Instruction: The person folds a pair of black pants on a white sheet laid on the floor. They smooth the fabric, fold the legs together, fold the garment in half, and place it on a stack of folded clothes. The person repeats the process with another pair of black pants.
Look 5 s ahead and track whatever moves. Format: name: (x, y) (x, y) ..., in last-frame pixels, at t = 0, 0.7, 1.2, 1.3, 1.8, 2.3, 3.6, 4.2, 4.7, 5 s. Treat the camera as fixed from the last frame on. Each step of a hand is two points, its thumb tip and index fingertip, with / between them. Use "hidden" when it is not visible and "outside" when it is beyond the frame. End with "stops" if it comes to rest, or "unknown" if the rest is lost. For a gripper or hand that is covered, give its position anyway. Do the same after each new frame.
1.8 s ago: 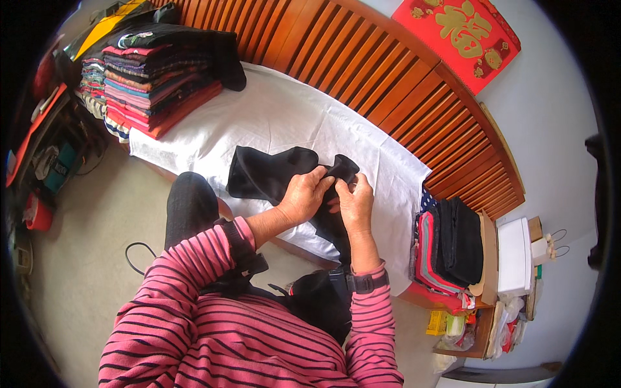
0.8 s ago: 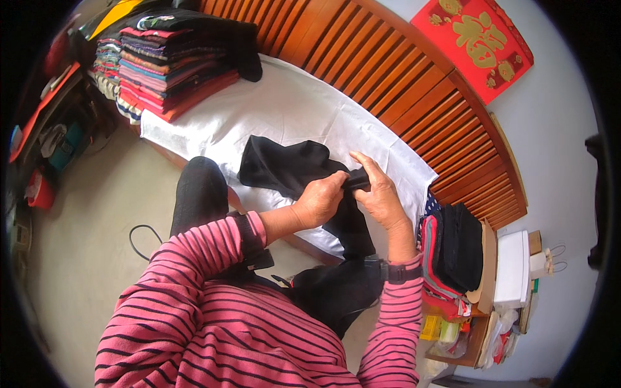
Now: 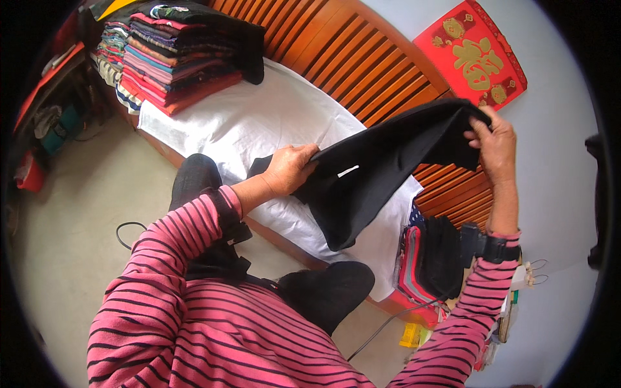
black pants: (374, 170) (421, 117) (428, 123) (429, 122) (435, 131) (414, 143) (358, 124) (318, 171) (317, 182) (315, 182)
left hand: (315, 164)/(315, 157) (306, 173)/(304, 166) (302, 195)/(292, 187) (308, 205)/(299, 197) (321, 201)/(316, 200) (292, 166)/(292, 162) (266, 57)/(272, 55) (234, 126)/(239, 123) (218, 139)/(224, 136) (217, 135)/(223, 134)
right hand: (472, 117)/(467, 110) (540, 75)/(538, 68) (550, 79)/(549, 73) (552, 81)/(552, 75) (555, 92)/(556, 87) (552, 107)/(553, 106) (446, 196)/(447, 193) (388, 248)/(390, 242) (393, 240)/(391, 241) (381, 231)/(380, 237)

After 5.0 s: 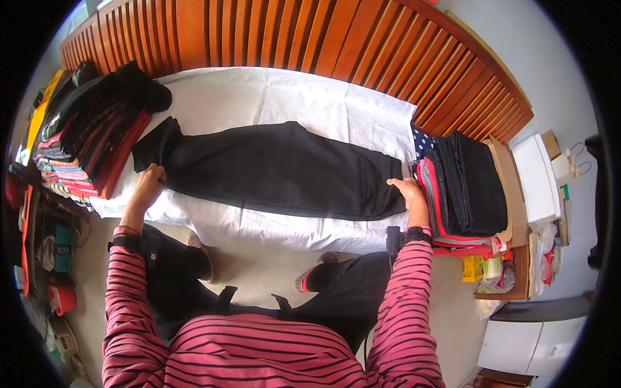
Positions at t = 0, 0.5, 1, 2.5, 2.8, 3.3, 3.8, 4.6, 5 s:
black pants: (277, 168) (284, 169) (282, 167) (274, 149) (265, 154) (257, 160) (256, 163) (250, 168) (250, 171)
left hand: (157, 184)/(161, 179) (170, 186)/(175, 178) (177, 180)/(182, 171) (129, 135)/(128, 130) (132, 161)/(132, 163) (124, 167)/(121, 162) (120, 167)/(115, 168) (114, 170)/(110, 175) (112, 172)/(97, 172)
right hand: (387, 180)/(391, 184) (414, 186)/(416, 185) (393, 173)/(398, 167) (221, 179)/(214, 169) (217, 188)/(213, 185) (218, 197)/(212, 190) (263, 200)/(262, 194) (343, 209)/(344, 204) (369, 206)/(369, 200)

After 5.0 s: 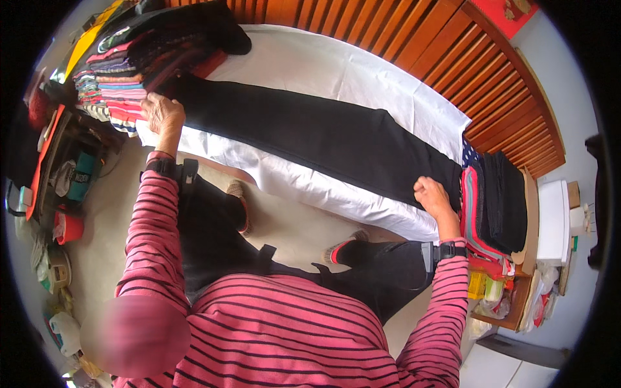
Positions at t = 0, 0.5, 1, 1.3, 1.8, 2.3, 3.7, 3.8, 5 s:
black pants: (315, 134) (316, 134) (321, 137) (326, 139) (347, 146) (336, 153) (332, 133) stops
left hand: (171, 100)/(154, 97) (246, 142)/(253, 126) (224, 118)/(224, 116) (225, 65)/(223, 65) (252, 19)/(250, 19) (273, 41)/(268, 30) (225, 108)/(212, 90) (229, 112)/(215, 92) (228, 146)/(227, 114)
right hand: (418, 195)/(419, 189) (398, 193)/(400, 182) (434, 194)/(435, 191) (465, 163)/(465, 161) (462, 118)/(465, 119) (438, 120)/(446, 110) (339, 150)/(352, 121) (336, 148)/(346, 120) (441, 218)/(441, 194)

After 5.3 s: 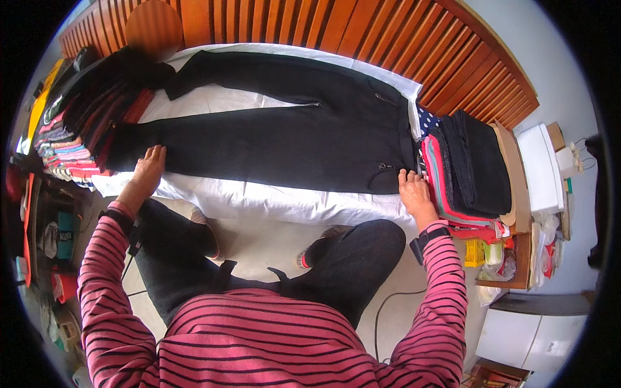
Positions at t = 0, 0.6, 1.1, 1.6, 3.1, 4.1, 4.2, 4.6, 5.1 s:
left hand: (158, 168)/(162, 148) (146, 179)/(152, 159) (290, 170)/(294, 135) (287, 169)/(284, 123) (155, 159)/(143, 139) (148, 168)/(136, 135) (149, 167)/(136, 134) (151, 168)/(141, 138) (157, 172)/(152, 136)
right hand: (407, 185)/(405, 170) (410, 204)/(408, 189) (368, 172)/(365, 144) (369, 165)/(381, 130) (321, 164)/(328, 125) (225, 173)/(222, 126) (226, 174)/(224, 124) (212, 168)/(210, 131) (246, 161)/(239, 133)

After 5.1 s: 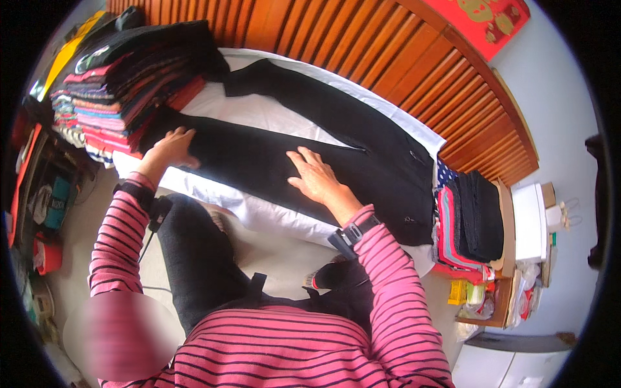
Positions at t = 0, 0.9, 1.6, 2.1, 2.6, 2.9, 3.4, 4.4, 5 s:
black pants: (315, 157) (315, 157) (315, 157) (315, 157) (315, 157) (321, 174) (315, 180) (306, 162) (301, 170)
left hand: (192, 169)/(192, 129) (208, 179)/(213, 129) (205, 182)/(211, 129) (211, 183)/(212, 130) (249, 100)/(242, 94) (263, 81)/(246, 71) (258, 78)/(249, 77) (176, 81)/(179, 74) (152, 113)/(159, 108)
right hand: (293, 181)/(292, 153) (408, 198)/(412, 183) (404, 200)/(408, 172) (405, 199)/(408, 170) (410, 182)/(409, 164) (412, 177)/(409, 165) (416, 156)/(420, 142) (437, 193)/(444, 188) (432, 228)/(438, 221)

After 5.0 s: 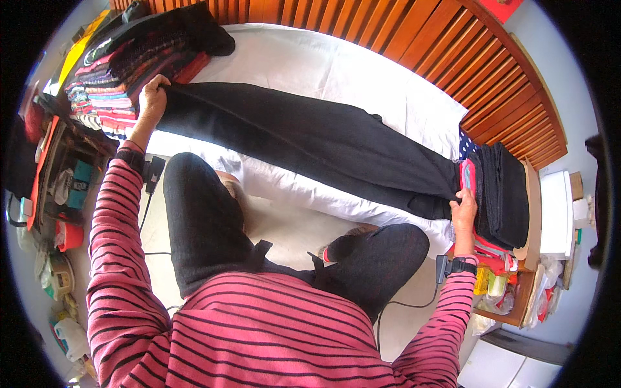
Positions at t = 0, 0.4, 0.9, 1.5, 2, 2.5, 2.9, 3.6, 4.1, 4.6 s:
black pants: (310, 136) (314, 141) (317, 141) (326, 142) (328, 144) (327, 144) (325, 144) (323, 145) (331, 149) (335, 156)
left hand: (159, 90)/(166, 85) (157, 108)/(164, 103) (176, 117)/(183, 105) (327, 186)/(331, 175) (326, 178)/(329, 175) (326, 183)/(328, 179) (323, 181)/(325, 177) (333, 182)/(332, 176) (365, 138)/(360, 134) (374, 124)/(365, 117)
right hand: (452, 204)/(459, 196) (446, 214)/(450, 206) (443, 218)/(445, 210) (447, 210)/(449, 206) (456, 204)/(459, 200) (442, 218)/(446, 211) (444, 216)/(449, 209) (429, 197)/(430, 193) (365, 180)/(368, 166) (362, 182)/(364, 167)

